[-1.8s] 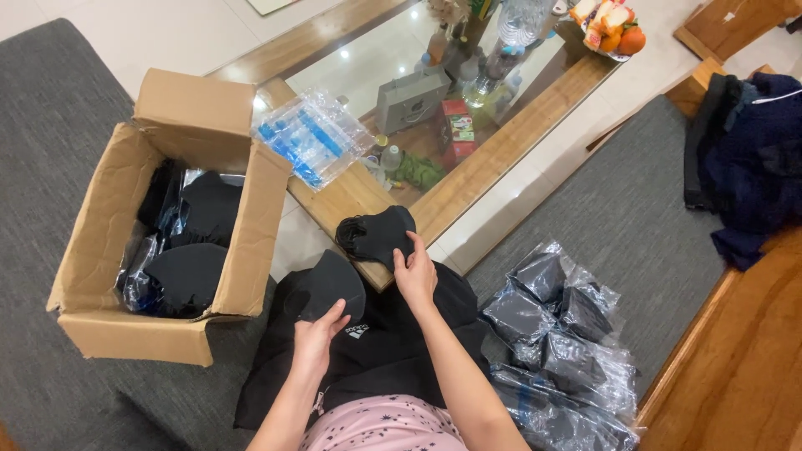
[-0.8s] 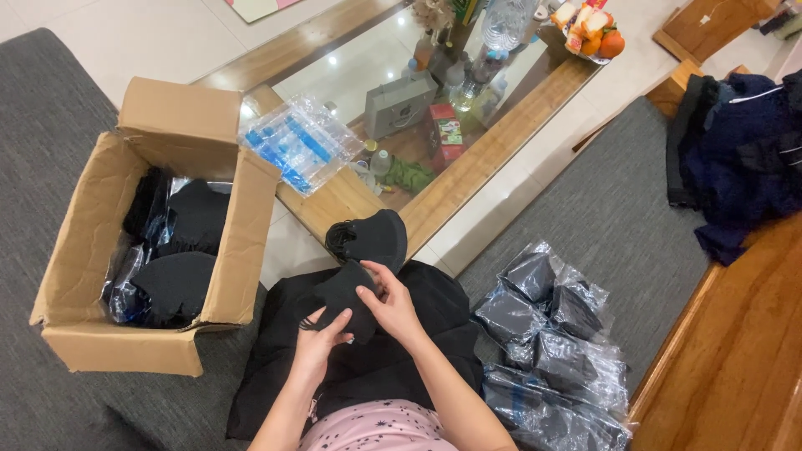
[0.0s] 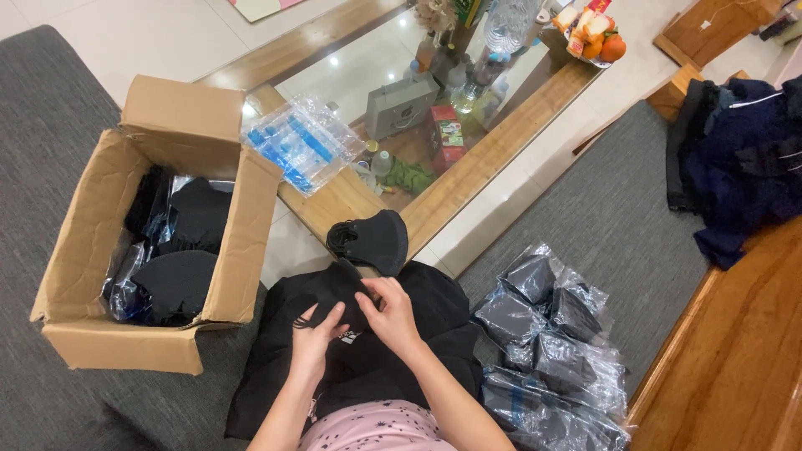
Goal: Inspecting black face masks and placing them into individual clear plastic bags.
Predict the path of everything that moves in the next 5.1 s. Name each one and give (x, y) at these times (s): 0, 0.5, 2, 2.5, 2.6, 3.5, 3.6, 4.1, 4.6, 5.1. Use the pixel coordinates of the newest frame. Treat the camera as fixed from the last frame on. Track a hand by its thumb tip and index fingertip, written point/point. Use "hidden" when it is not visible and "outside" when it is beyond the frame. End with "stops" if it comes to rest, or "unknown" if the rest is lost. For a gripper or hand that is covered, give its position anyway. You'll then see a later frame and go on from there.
black face mask: (333, 298) (326, 300) (329, 297) (331, 294) (333, 291) (371, 241) (371, 239) hidden hidden hidden
left hand: (342, 305)/(342, 304) (346, 310)/(341, 304) (337, 312)/(329, 305) (339, 310)/(333, 304) (341, 308)/(336, 301) (331, 319)/(332, 310) (332, 320)/(334, 312) (349, 282)/(349, 271) (362, 255)/(369, 218) (359, 265)/(375, 234)
right hand: (358, 295)/(359, 285) (363, 297)/(358, 292) (389, 252)/(393, 240) (376, 264)/(375, 255) (359, 282)/(355, 274) (389, 252)/(394, 250) (385, 255)/(398, 248) (380, 253)/(406, 236) (377, 257)/(389, 239) (383, 268)/(382, 242)

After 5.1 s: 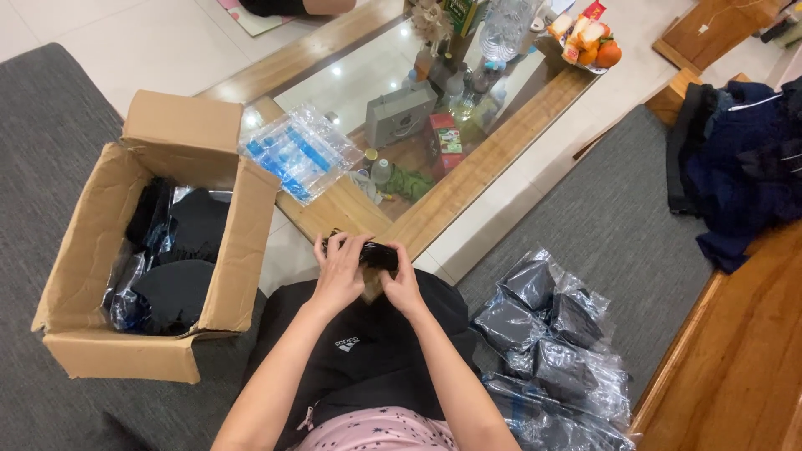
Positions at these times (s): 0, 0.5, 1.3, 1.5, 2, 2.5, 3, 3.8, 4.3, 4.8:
stack of black face masks: (372, 254) (372, 255) (375, 255) (376, 257) (370, 255) (367, 273) (372, 275) (412, 274) (420, 265) (409, 256)
clear plastic bag with blue print: hidden hidden hidden hidden hidden hidden hidden (348, 188) (361, 239) (354, 237)
left hand: (357, 270)/(373, 239) (355, 272)/(375, 241) (353, 271)/(376, 239) (355, 274)/(377, 242) (367, 262)/(333, 230) (363, 269)/(356, 250) (353, 250)/(366, 247) (355, 240)/(345, 215) (386, 256)/(376, 248) (380, 252)/(378, 253)
right hand: (381, 273)/(379, 247) (382, 272)/(381, 246) (381, 268)/(381, 245) (382, 270)/(379, 246) (379, 271)/(382, 250) (373, 288)/(387, 261) (373, 287)/(381, 257) (412, 281)/(424, 259) (419, 273)/(436, 256) (406, 264)/(417, 245)

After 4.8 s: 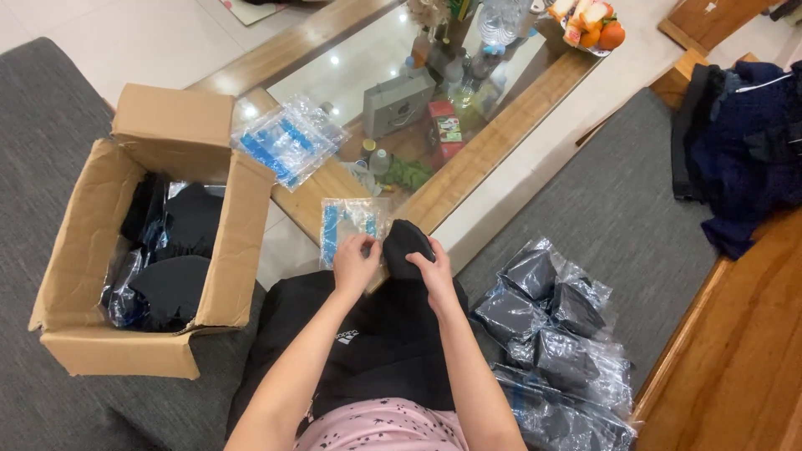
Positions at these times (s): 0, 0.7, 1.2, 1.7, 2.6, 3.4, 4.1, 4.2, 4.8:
stack of black face masks: (407, 248) (401, 261) (395, 260) (390, 274) (378, 268) (387, 280) (368, 265) (370, 258) (382, 253)
clear plastic bag with blue print: (352, 229) (357, 239) (371, 241) (369, 250) (367, 252) (380, 274) (367, 261) (372, 251) (379, 248)
left hand: (378, 244)/(377, 245) (387, 272)/(387, 269) (404, 286)/(402, 279) (385, 271)/(372, 250) (390, 278)/(366, 259) (340, 268)/(358, 267) (363, 267)/(358, 253) (358, 273)/(338, 235) (368, 266)/(363, 235)
right hand: (404, 256)/(416, 236) (401, 269)/(405, 248) (405, 262)/(408, 250) (396, 259)/(398, 256) (393, 271)/(400, 250) (412, 272)/(410, 250) (364, 285)/(389, 250) (375, 278)/(394, 248) (381, 269)/(399, 227)

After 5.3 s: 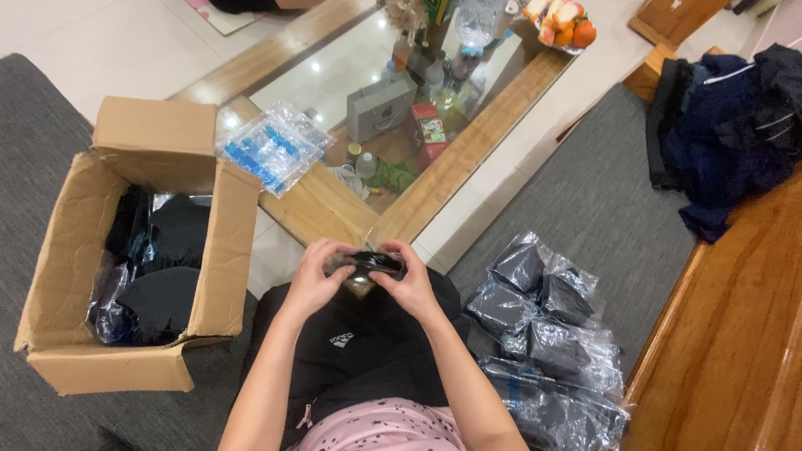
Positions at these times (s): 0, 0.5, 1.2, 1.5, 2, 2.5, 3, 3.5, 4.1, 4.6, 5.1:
stack of black face masks: (368, 264) (432, 264) (630, 416) (621, 424) (606, 421) hidden hidden hidden (606, 416) stops
clear plastic bag with blue print: (367, 263) (436, 263) (644, 424) (637, 432) (606, 421) hidden hidden hidden (606, 416) stops
stack of black face masks: (159, 301) (159, 301) (159, 301) (159, 301) (159, 301) (159, 301) (182, 302) (179, 308) (115, 242) (360, 265) (370, 255)
left hand: (354, 271)/(355, 252) (316, 279)/(314, 266) (310, 302)/(313, 296) (313, 301)/(317, 296) (315, 305)/(318, 297) (122, 282)/(124, 269) (163, 294)/(166, 257) (169, 310)/(158, 282) (119, 270)/(90, 250) (346, 281)/(354, 258) (361, 270)/(369, 237)
right hand: (369, 275)/(380, 245) (443, 263)/(461, 246) (647, 419)/(658, 428) (638, 426)/(655, 437) (635, 424)/(678, 433) (403, 313)/(397, 308) (405, 310)/(398, 306) (406, 310)/(399, 306) (407, 308)/(400, 301) (371, 278)/(357, 252) (378, 269)/(374, 243)

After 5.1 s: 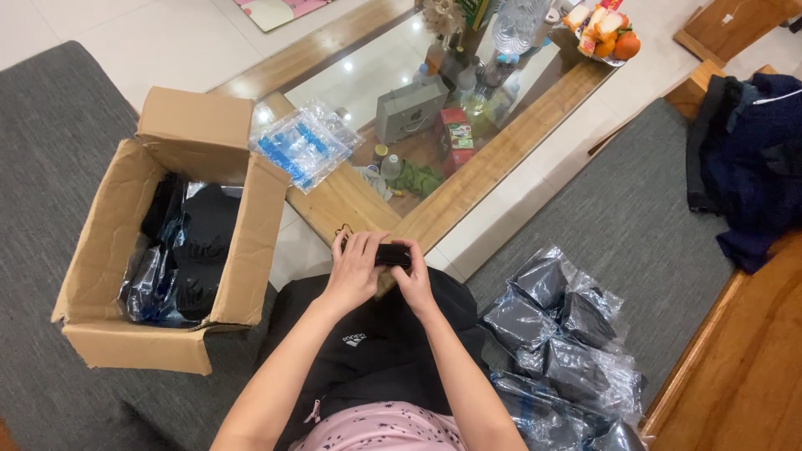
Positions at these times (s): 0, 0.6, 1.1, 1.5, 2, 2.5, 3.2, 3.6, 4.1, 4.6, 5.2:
stack of black face masks: (387, 254) (378, 249) (361, 284) (354, 292) (349, 285) (335, 285) (333, 292) (334, 287) (344, 277) (335, 281) (327, 278)
black face mask: hidden hidden hidden hidden hidden hidden hidden hidden hidden (354, 276) (377, 250)
left hand: (377, 268)/(387, 236) (371, 270)/(339, 237) (375, 293)/(353, 294) (380, 300)/(352, 292) (376, 305)/(354, 285) (348, 301)/(333, 283) (345, 309)/(330, 286) (347, 304)/(331, 284) (362, 292)/(346, 273) (358, 292)/(345, 278) (342, 290)/(329, 273)
right hand: (394, 269)/(392, 242) (391, 264)/(397, 247) (375, 296)/(394, 267) (378, 310)/(379, 292) (376, 292)/(381, 286) (399, 244)/(400, 246) (394, 250)/(409, 238) (391, 258)/(412, 238) (367, 268)/(369, 246) (364, 292)/(364, 289) (400, 257)/(402, 251)

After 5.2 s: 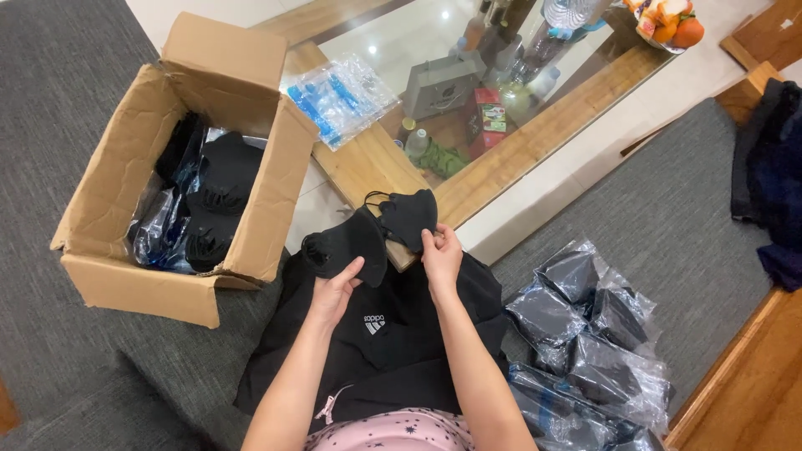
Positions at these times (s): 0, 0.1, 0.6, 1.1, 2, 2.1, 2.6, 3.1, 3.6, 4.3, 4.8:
black face mask: hidden hidden hidden hidden (379, 236) (384, 232) (406, 217) (406, 216) (406, 214) (413, 209) (413, 209)
left hand: (362, 261)/(349, 242) (364, 262)/(350, 241) (366, 263)/(355, 243) (377, 265)/(366, 247) (372, 269)/(359, 250) (373, 271)/(360, 252) (361, 264)/(347, 242) (368, 271)/(355, 246) (371, 269)/(358, 245) (378, 269)/(364, 247) (380, 273)/(368, 253)
right hand: (426, 233)/(429, 228) (425, 233)/(432, 226) (422, 232)/(430, 217) (380, 241)/(385, 214) (385, 262)/(383, 256) (388, 259)/(386, 252) (426, 233)/(424, 231) (421, 237)/(429, 220) (423, 233)/(425, 219) (392, 237)/(398, 214) (382, 245)/(379, 237)

